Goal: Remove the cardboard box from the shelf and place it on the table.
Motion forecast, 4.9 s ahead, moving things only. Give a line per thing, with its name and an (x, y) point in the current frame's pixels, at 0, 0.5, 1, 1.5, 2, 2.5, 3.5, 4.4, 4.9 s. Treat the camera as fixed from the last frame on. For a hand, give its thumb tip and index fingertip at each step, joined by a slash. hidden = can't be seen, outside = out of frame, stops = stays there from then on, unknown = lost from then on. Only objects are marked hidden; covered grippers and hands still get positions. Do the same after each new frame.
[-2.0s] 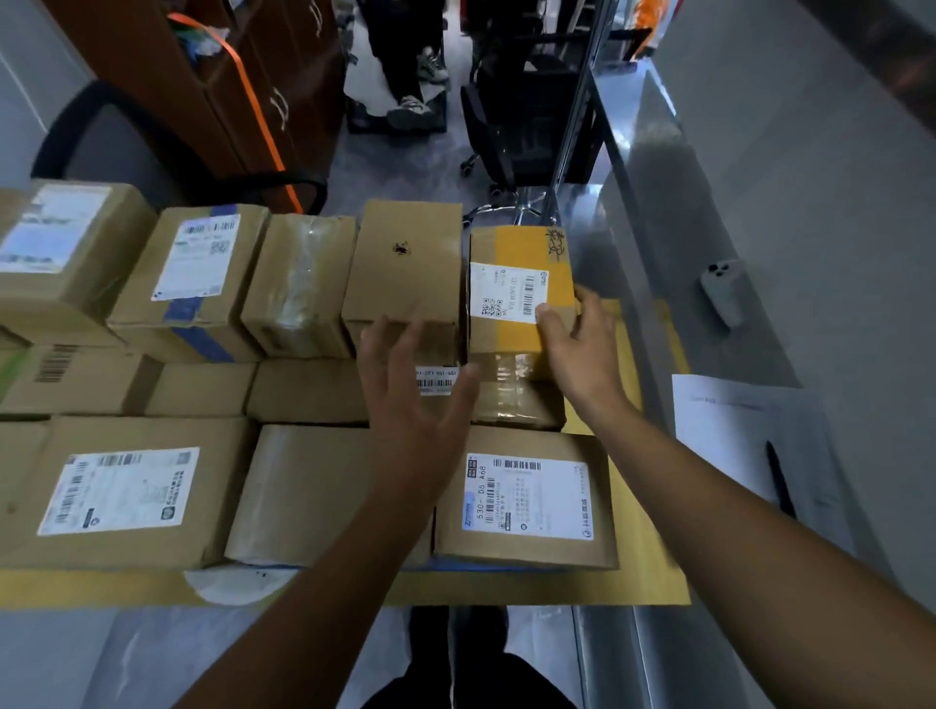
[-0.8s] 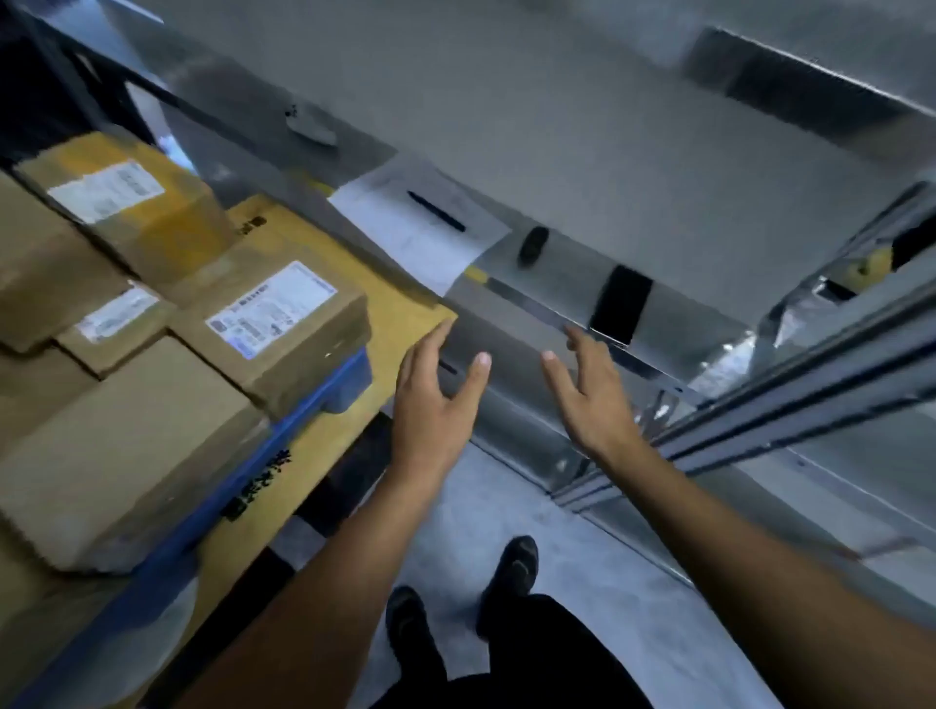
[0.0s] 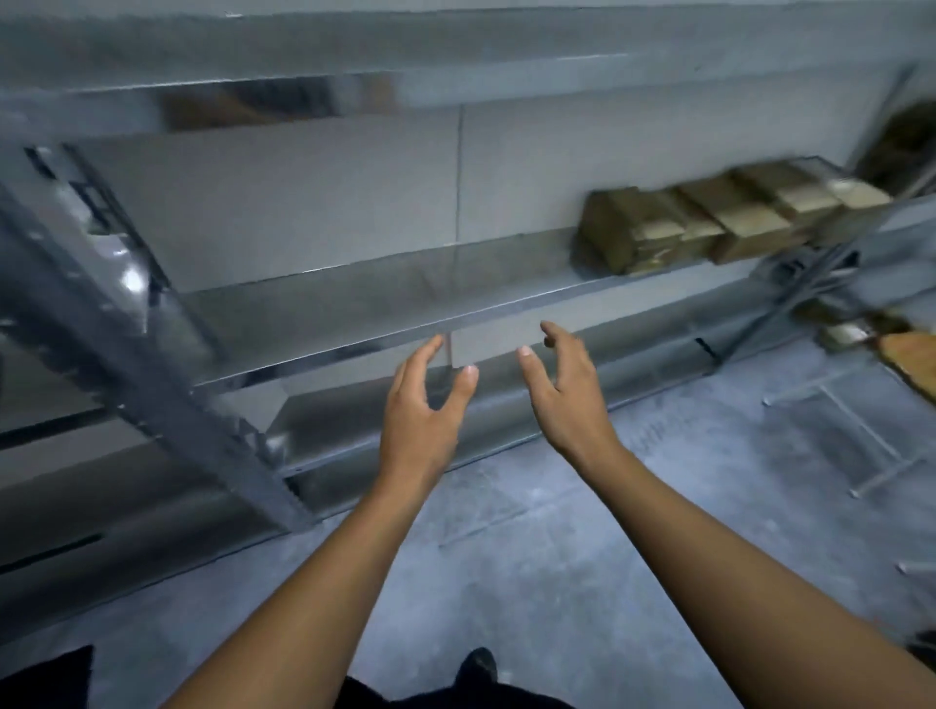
cardboard box with scalloped pattern: (630, 230) (630, 230) (640, 213) (641, 212) (582, 239) (366, 584) hidden hidden hidden
left hand: (472, 370)/(447, 335) (645, 285)/(617, 270) (645, 219)/(616, 219) (659, 213)/(637, 214) (600, 256)/(583, 255) (388, 638)/(351, 687) unknown
right hand: (523, 346)/(541, 320) (705, 287)/(711, 280) (678, 215)/(685, 217) (667, 210)/(677, 219) (611, 236)/(597, 226) (393, 553)/(363, 508) unknown

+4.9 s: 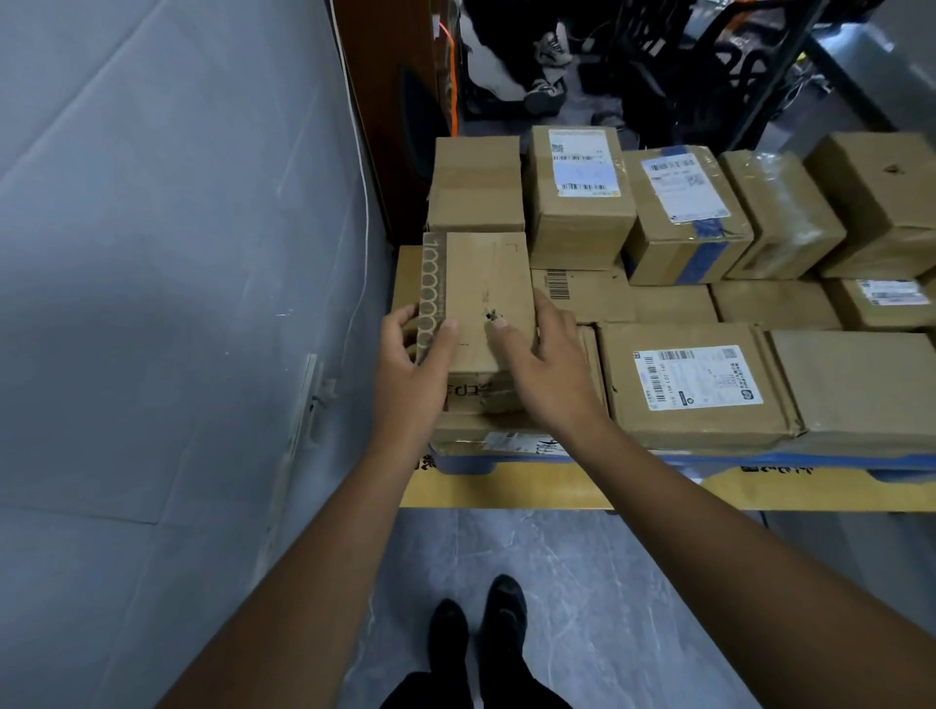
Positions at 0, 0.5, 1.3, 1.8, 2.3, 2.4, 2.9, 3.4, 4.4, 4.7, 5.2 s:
left hand: (450, 318)/(422, 302) (598, 326)/(568, 274) unknown
right hand: (502, 318)/(520, 282) (716, 426)/(746, 386) unknown

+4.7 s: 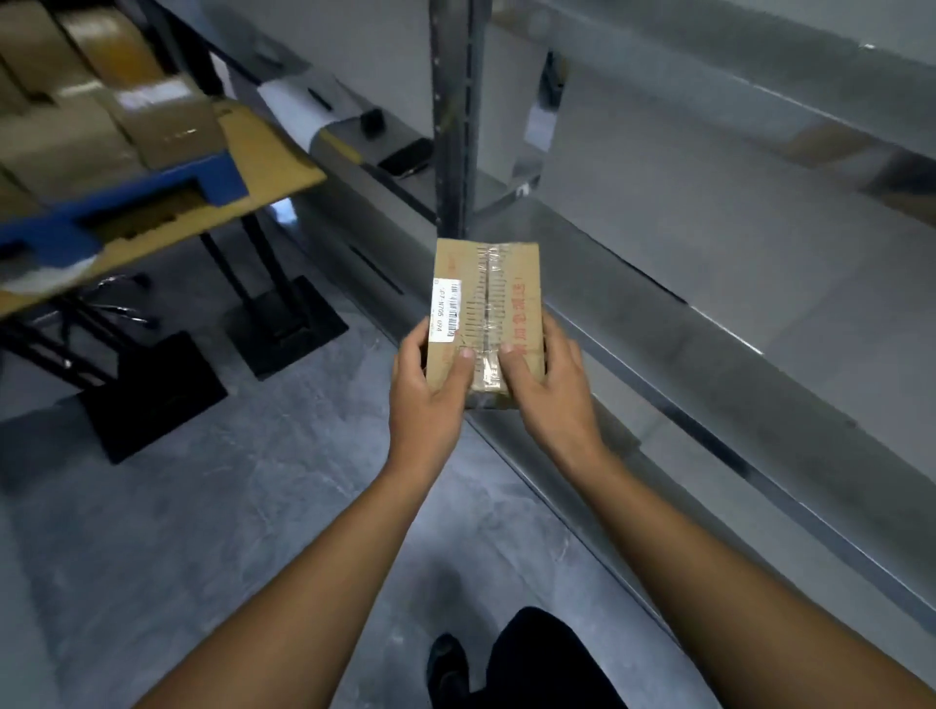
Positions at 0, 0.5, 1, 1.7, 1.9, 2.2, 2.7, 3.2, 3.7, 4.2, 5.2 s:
small cardboard box with clear tape and red print: (486, 317) (178, 215) outside outside outside outside outside outside stops
left hand: (466, 349)/(438, 316) (154, 238)/(119, 222) outside outside outside outside outside outside (226, 186)/(259, 162) (557, 499)/(602, 440) outside
right hand: (507, 343)/(521, 306) (192, 221)/(195, 184) (6, 141)/(3, 115) outside outside outside outside outside (257, 198)/(335, 198) (595, 569)/(697, 595) outside

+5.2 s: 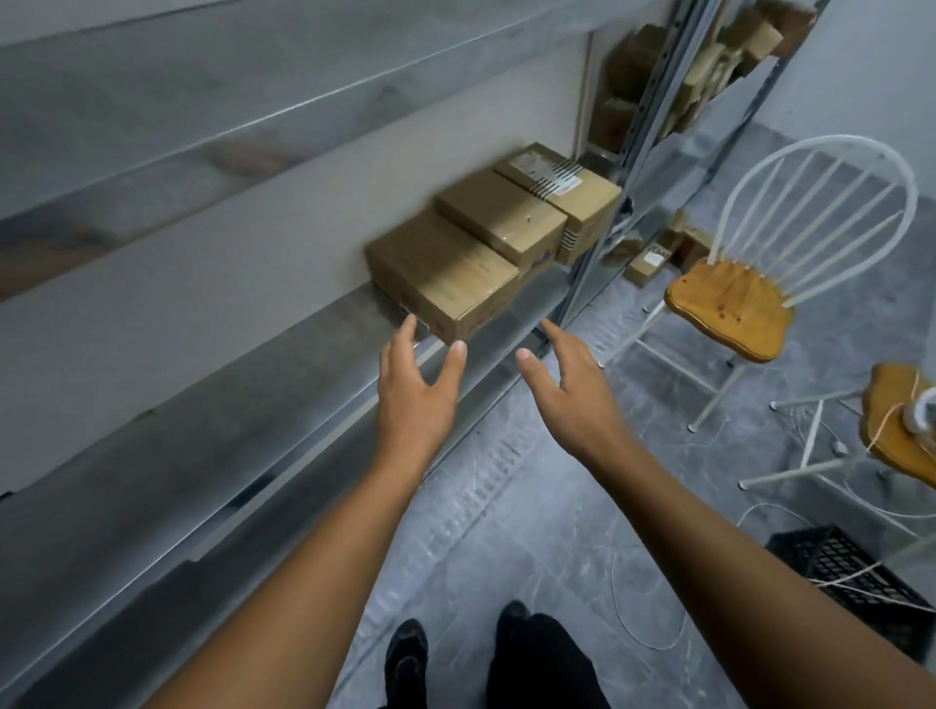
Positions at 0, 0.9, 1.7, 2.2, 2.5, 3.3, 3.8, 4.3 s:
cardboard box with green-printed tape: (443, 273) (444, 264) (240, 470) outside hidden hidden hidden hidden
left hand: (459, 341)/(412, 308) (448, 286)/(406, 284) (250, 534)/(173, 549) unknown
right hand: (522, 348)/(543, 312) (508, 261)/(500, 260) (293, 456)/(266, 391) outside unknown

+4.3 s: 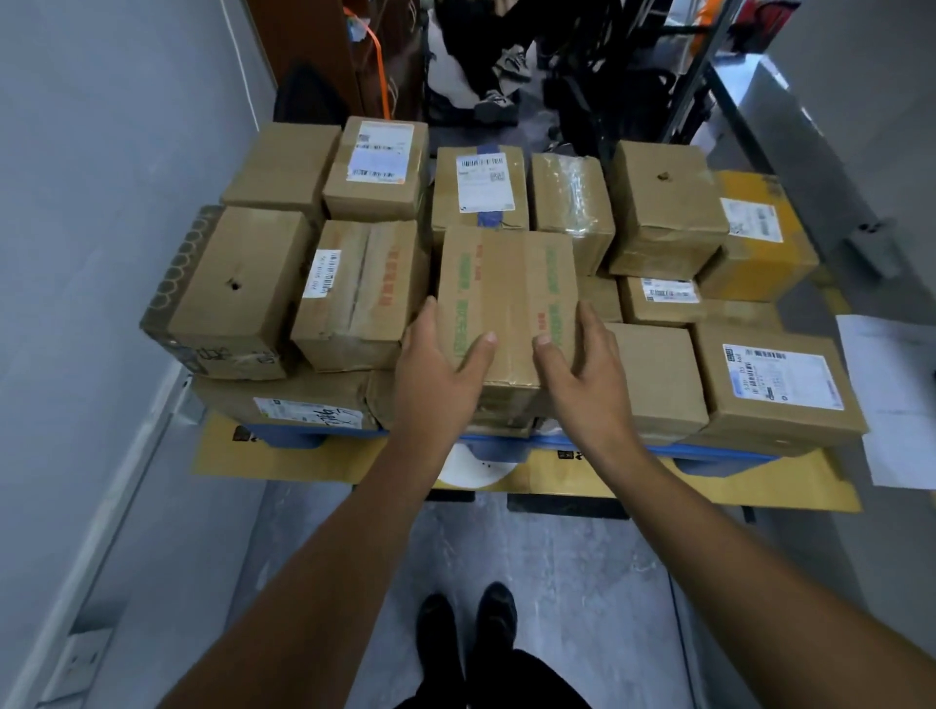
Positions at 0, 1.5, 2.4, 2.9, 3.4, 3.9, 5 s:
left hand: (488, 330)/(428, 292) outside unknown
right hand: (544, 334)/(576, 294) outside unknown

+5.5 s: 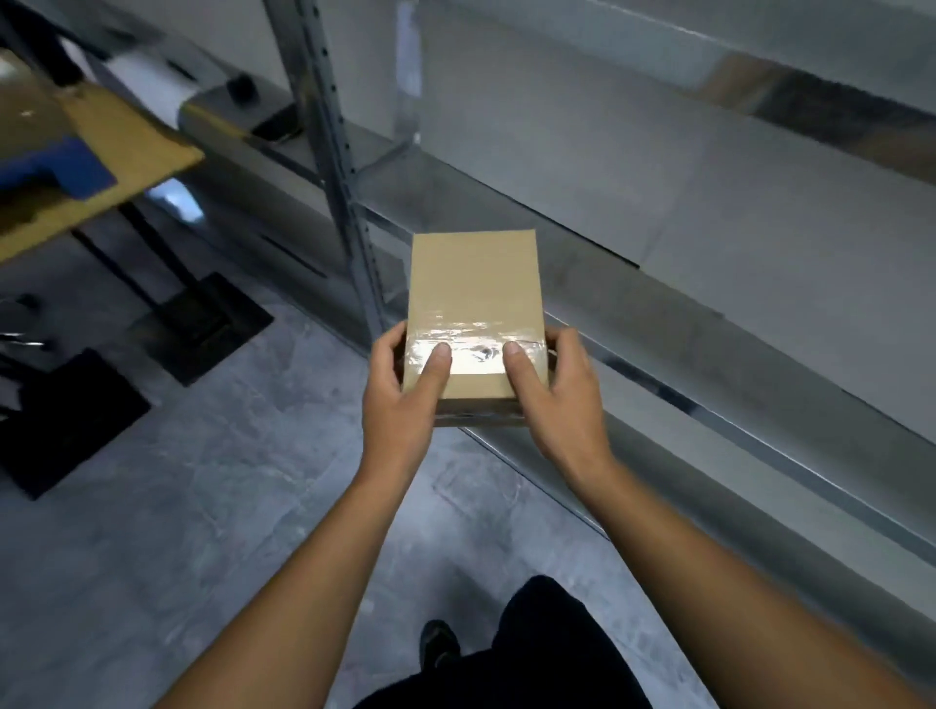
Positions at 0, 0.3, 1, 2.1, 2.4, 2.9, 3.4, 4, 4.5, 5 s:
plain cardboard box with small hole and clear tape: (477, 322) (313, 287) (8, 150) outside outside outside outside hidden hidden hidden
left hand: (446, 345)/(419, 321) (274, 308)/(248, 296) outside outside outside outside outside (269, 231)/(297, 206) (646, 591)/(681, 538) outside
right hand: (511, 345)/(524, 338) (334, 290)/(351, 286) (25, 128)/(46, 124) outside outside outside outside/(16, 89) (319, 276)/(377, 279) outside outside

